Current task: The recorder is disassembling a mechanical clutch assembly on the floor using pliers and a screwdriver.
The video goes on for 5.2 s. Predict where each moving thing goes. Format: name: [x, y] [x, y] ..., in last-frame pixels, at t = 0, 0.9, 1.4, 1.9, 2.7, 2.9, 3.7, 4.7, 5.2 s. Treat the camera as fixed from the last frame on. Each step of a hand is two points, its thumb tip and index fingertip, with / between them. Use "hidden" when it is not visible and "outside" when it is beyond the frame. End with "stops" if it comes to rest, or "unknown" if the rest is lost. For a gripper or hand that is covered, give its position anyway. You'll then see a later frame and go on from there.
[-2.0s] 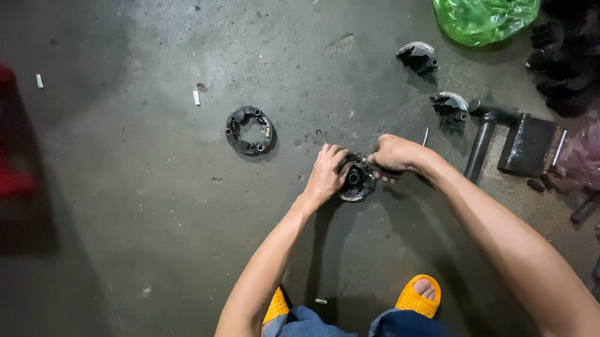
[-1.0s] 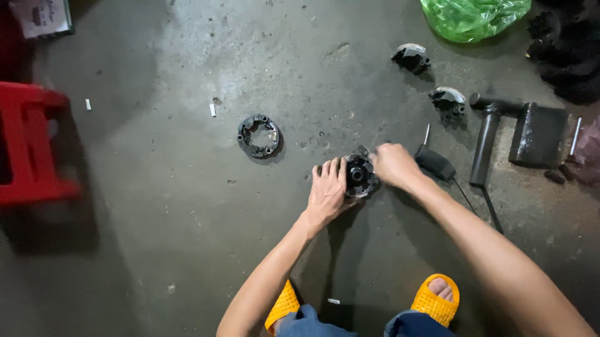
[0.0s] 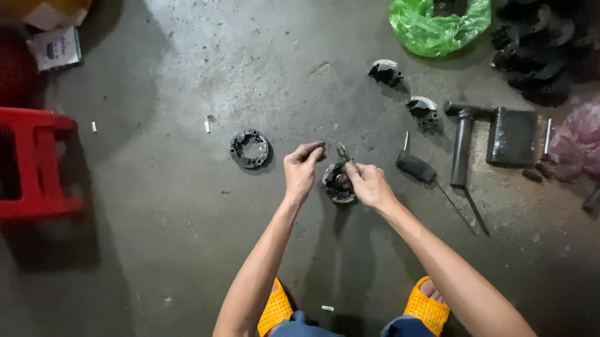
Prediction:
metal pliers: [346, 157] [344, 163] [344, 165] [363, 197] [371, 166] [371, 167] [367, 171] [372, 174] [371, 179]
left hand: [321, 150]/[322, 144] [335, 158]/[330, 153] [336, 160]/[332, 156] [339, 171]/[338, 164] [338, 158]/[336, 157] [341, 162]/[338, 160] [340, 170]/[339, 164] stops
right hand: [348, 164]/[346, 170] [343, 168]/[352, 177] [345, 167]/[349, 173] [365, 194]/[360, 202] [369, 171]/[377, 177] [368, 173]/[378, 181] [367, 169]/[368, 176] [372, 172]/[370, 175] [373, 176]/[369, 180]

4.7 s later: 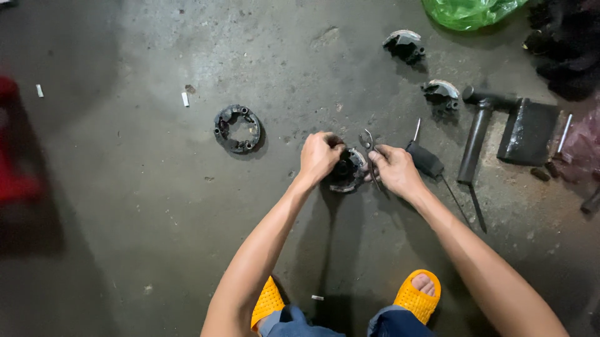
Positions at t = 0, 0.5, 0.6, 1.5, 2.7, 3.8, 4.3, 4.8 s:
metal pliers: [372, 155] [371, 160] [370, 169] [361, 162] [361, 158] [357, 153] [368, 155] [357, 138]
left hand: [342, 147]/[341, 143] [341, 146]/[340, 142] [341, 147]/[341, 142] [341, 156]/[342, 144] [343, 158]/[345, 147] [342, 157]/[343, 146] [352, 175]/[330, 137] [341, 186]/[327, 143]
right hand: [373, 153]/[368, 156] [373, 158]/[367, 161] [371, 159]/[368, 166] [364, 151]/[365, 164] [364, 150]/[366, 163] [357, 152]/[371, 163] [360, 145]/[369, 159] [352, 136]/[361, 140]

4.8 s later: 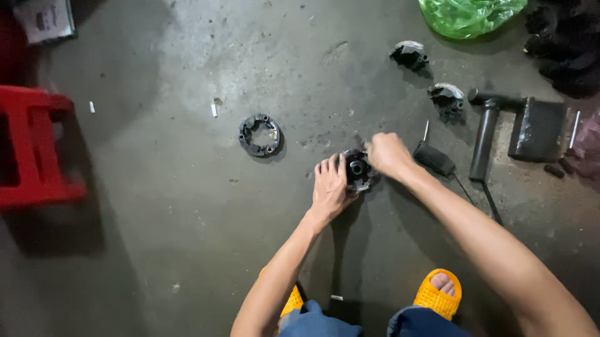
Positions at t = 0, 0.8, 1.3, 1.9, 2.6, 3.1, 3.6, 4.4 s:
round clutch hub assembly: [357, 170] [349, 132] stops
metal pliers: [368, 150] [372, 113] stops
ring of linked clutch shoes: [260, 136] [265, 153] [276, 160] [267, 181] [278, 169] [267, 162] [272, 167] hidden
left hand: [355, 196]/[341, 155] [256, 147]/[250, 140] [272, 160]/[260, 147] [253, 182]/[259, 167] [268, 167]/[267, 164] [268, 166]/[258, 158] [271, 172]/[272, 161] [248, 150]/[243, 139]
right hand: [364, 149]/[373, 153] [341, 154]/[343, 146] [294, 162]/[303, 149] [290, 180]/[289, 169] [300, 146]/[306, 129] [279, 169]/[283, 159] [291, 171]/[288, 153] [297, 159]/[298, 148]

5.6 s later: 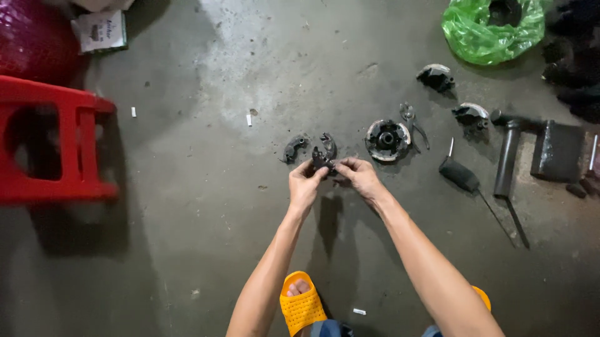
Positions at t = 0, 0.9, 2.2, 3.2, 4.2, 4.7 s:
curved black clutch shoe: [322, 163] [303, 163] [308, 157] [309, 160] [312, 165] [318, 177]
thin metal rod tool: [496, 218] [496, 218] [362, 165] [329, 166] [333, 159] [388, 172]
left hand: [326, 170]/[323, 160] [304, 163]/[302, 158] [312, 156]/[307, 153] [311, 158]/[305, 156] [309, 168]/[308, 153] [320, 184]/[319, 169]
right hand: [338, 165]/[334, 166] [487, 175]/[495, 173] [363, 149]/[354, 147] [331, 173]/[330, 160] [342, 165]/[340, 158] [327, 185]/[338, 175]

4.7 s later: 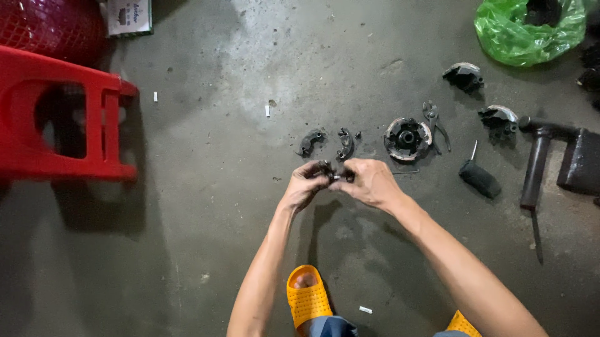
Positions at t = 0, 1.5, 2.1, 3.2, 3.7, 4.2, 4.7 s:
curved black clutch shoe: [311, 141] [321, 156] [306, 157] [321, 153] [319, 152] [306, 149] [310, 151]
thin metal rod tool: [398, 172] [337, 161] [336, 187] [362, 180] [367, 162] [334, 164] [330, 160]
left hand: [327, 180]/[327, 164] [320, 162]/[321, 152] [312, 166]/[312, 153] [324, 161]/[321, 153] [324, 158]/[322, 154] [311, 151]/[306, 152] [315, 153]/[310, 153]
right hand: [334, 181]/[346, 171] [340, 163]/[339, 156] [329, 192]/[340, 186] [340, 167]/[339, 164] [346, 160]/[343, 160] [340, 166]/[335, 153] [333, 167]/[335, 148]

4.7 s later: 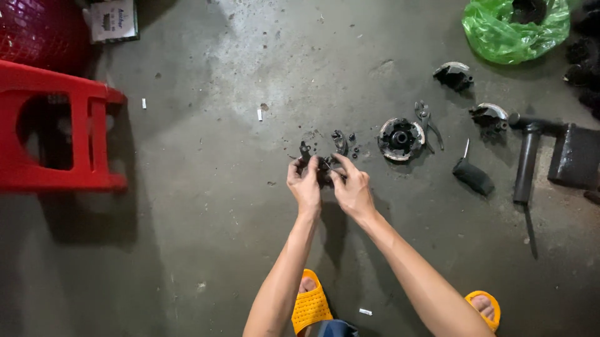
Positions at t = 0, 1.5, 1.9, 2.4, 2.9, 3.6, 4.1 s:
curved black clutch shoe: [340, 142] [340, 142] [340, 142] [340, 142] [328, 139] [337, 165] [324, 154]
thin metal rod tool: [330, 167] [331, 168] [336, 166] [362, 150] [372, 155] [353, 166] [398, 178]
left hand: [313, 159]/[309, 159] [315, 160]/[316, 164] [323, 159]/[322, 160] [332, 155]/[341, 137] [326, 145]/[327, 144] [336, 172]/[335, 157] [326, 165]/[325, 153]
right hand: [333, 173]/[335, 154] [334, 174]/[334, 154] [339, 167]/[336, 155] [371, 158]/[369, 154] [370, 155]/[369, 148] [353, 168]/[353, 160] [340, 192]/[358, 186]

